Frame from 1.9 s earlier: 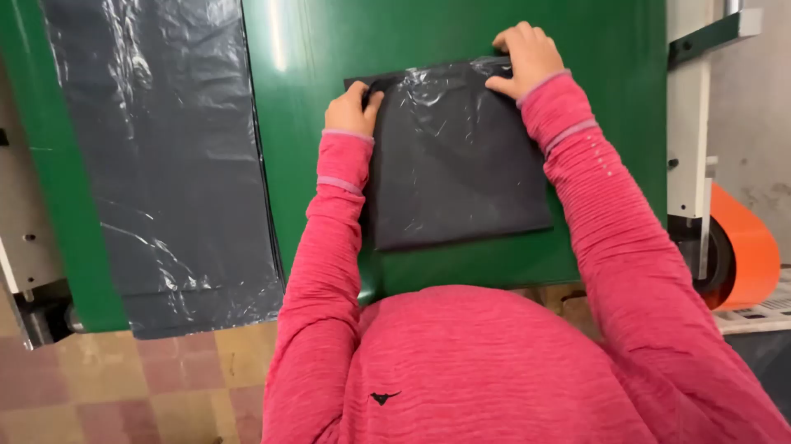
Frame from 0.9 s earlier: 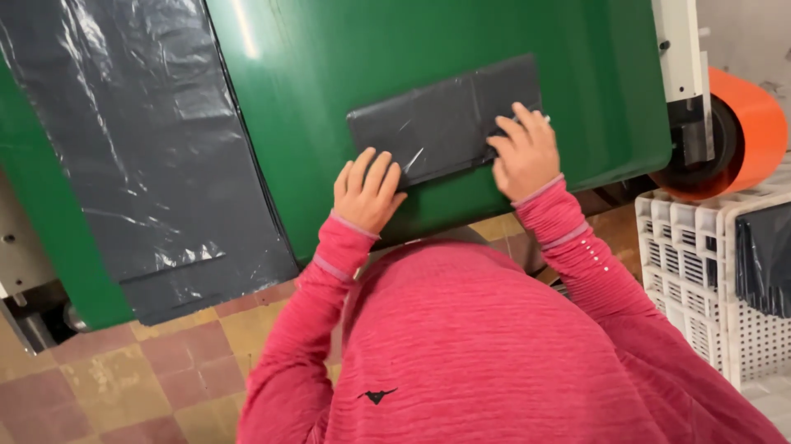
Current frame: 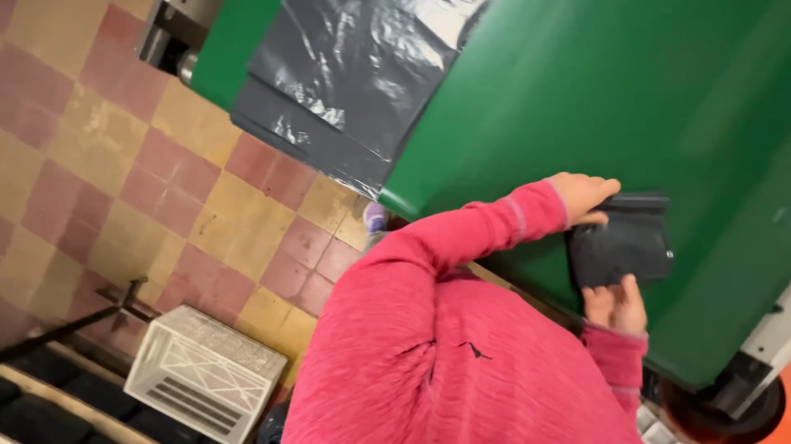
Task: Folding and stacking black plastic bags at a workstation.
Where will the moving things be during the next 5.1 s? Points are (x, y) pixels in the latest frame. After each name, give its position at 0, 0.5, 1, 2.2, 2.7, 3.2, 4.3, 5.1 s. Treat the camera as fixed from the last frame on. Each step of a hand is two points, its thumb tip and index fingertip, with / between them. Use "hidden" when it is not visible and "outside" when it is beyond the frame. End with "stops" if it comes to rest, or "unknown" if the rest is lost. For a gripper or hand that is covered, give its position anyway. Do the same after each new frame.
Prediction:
black plastic bag: (352, 80) (357, 92) (346, 94) (377, 68) (427, 63) (423, 55) (404, 109) (508, 176)
left hand: (606, 215)/(606, 191) (304, 86)/(311, 70) (284, 132)/(289, 125) (253, 92)/(249, 77) outside outside (380, 84)/(376, 100) (490, 141)/(494, 128)
right hand: (633, 285)/(623, 286) (388, 212)/(399, 186) (336, 191)/(342, 152) (424, 169)/(436, 162) outside outside (356, 152)/(350, 131) (519, 210)/(541, 213)

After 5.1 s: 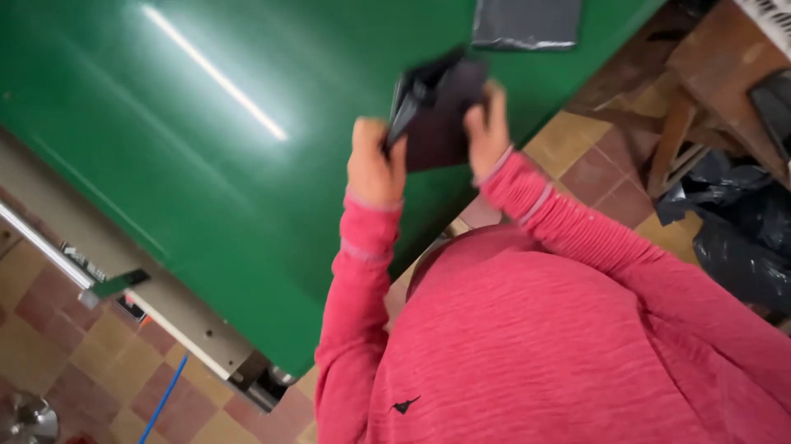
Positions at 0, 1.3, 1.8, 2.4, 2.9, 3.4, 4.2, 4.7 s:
black plastic bag: (526, 22) outside outside hidden hidden hidden hidden hidden
black plastic bag: (436, 113) outside outside hidden hidden hidden hidden hidden
left hand: (399, 136)/(387, 131) outside (625, 92)/(623, 81) (556, 98)/(537, 62) (576, 157)/(572, 148) outside (387, 7)/outside (440, 73)/(401, 69)
right hand: (474, 108)/(482, 84) outside outside outside (684, 45)/(668, 37) outside outside outside

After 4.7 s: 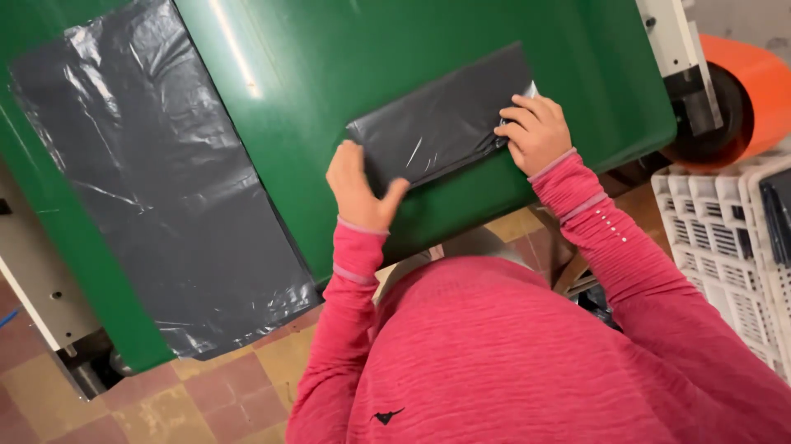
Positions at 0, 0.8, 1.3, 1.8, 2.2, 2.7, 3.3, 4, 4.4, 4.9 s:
black plastic bag: (442, 120) (483, 118) stops
black plastic bag: (161, 179) (161, 179) (224, 239) (254, 222) (251, 217) (237, 192) (269, 154) (261, 190) (259, 185) (316, 173)
left hand: (382, 168)/(353, 144) (453, 101)/(433, 112) (302, 237)/(267, 223) (234, 338)/(231, 337) (243, 339)/(234, 328) (168, 342)/(157, 337) (115, 128)/(102, 130) (87, 234)/(143, 201) (187, 270)/(181, 267) (222, 178)/(232, 181)
right hand: (511, 138)/(502, 133) (512, 139)/(502, 127) (468, 194)/(469, 183) (322, 324)/(286, 307) (308, 299)/(279, 303) (293, 253)/(282, 245) (205, 73)/(189, 42) (256, 216)/(240, 213) (229, 274)/(190, 253) (310, 206)/(305, 191)

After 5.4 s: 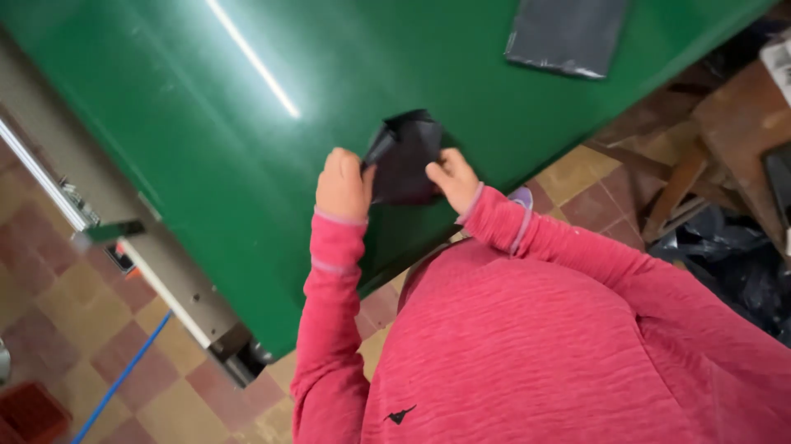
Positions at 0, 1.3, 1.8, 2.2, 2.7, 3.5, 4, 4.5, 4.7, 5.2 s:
black plastic bag: (567, 33) outside outside hidden hidden hidden hidden hidden hidden hidden
black plastic bag: (404, 159) outside outside hidden hidden hidden hidden hidden hidden hidden
black plastic bag: hidden hidden hidden hidden outside (543, 5) (497, 1) outside (517, 26) (530, 24)
left hand: (374, 160)/(357, 155) outside outside (653, 125)/(653, 98) (537, 184)/(523, 146) (574, 131)/(567, 122) outside outside (397, 72)/(429, 43) (502, 105)/(497, 96)
right hand: (433, 161)/(433, 149) outside outside outside (585, 144)/(605, 72) (729, 24)/(725, 6) outside outside outside (572, 78)/(547, 43)

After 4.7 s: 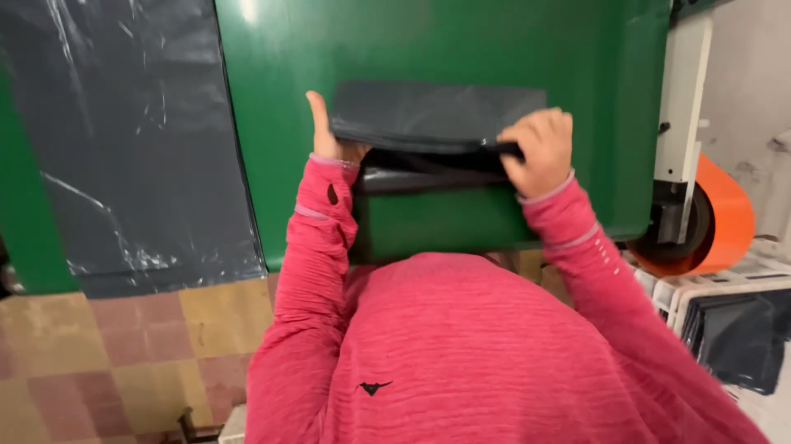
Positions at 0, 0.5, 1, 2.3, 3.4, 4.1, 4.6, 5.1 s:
black plastic bag: (438, 130) (441, 141) (487, 151) (493, 155) stops
black plastic bag: (134, 136) (134, 136) (134, 136) (92, 241) (183, 116) (118, 184) (138, 223) (254, 187)
left hand: (310, 94)/(364, 83) (384, 190)/(382, 181) (460, 117)/(447, 141) (139, 295)/(128, 288) (88, 42)/(66, 30) (33, 163)/(98, 137) (178, 260)/(177, 251) (233, 157)/(222, 147)
right hand: (505, 145)/(504, 137) (447, 208)/(440, 170) (507, 188)/(501, 171) (244, 286)/(202, 266) (218, 21)/outside (227, 200)/(204, 198) (200, 261)/(170, 227) (307, 203)/(303, 184)

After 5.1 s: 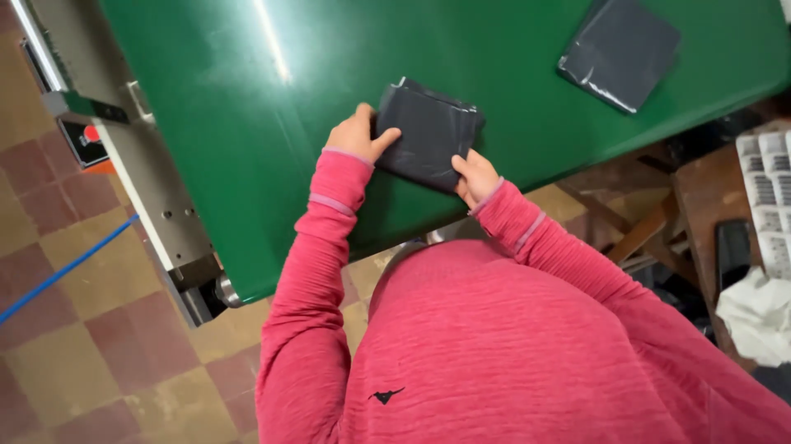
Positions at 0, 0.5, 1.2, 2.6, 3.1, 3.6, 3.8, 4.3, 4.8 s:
black plastic bag: (619, 53) (619, 53) (603, 61) hidden hidden hidden hidden hidden hidden
black plastic bag: (426, 136) (564, 98) (617, 51) hidden hidden hidden hidden hidden hidden
black plastic bag: hidden hidden hidden hidden outside outside outside (647, 5) (562, 25)
left hand: (392, 123)/(374, 125) (543, 95)/(537, 81) (599, 30)/(586, 11) (695, 129)/(698, 120) (604, 162)/(609, 148) (588, 157)/(599, 103) (589, 150)/(603, 116) (620, 39)/(609, 35) outside
right hand: (453, 157)/(443, 143) (590, 106)/(597, 90) (648, 40)/outside unknown

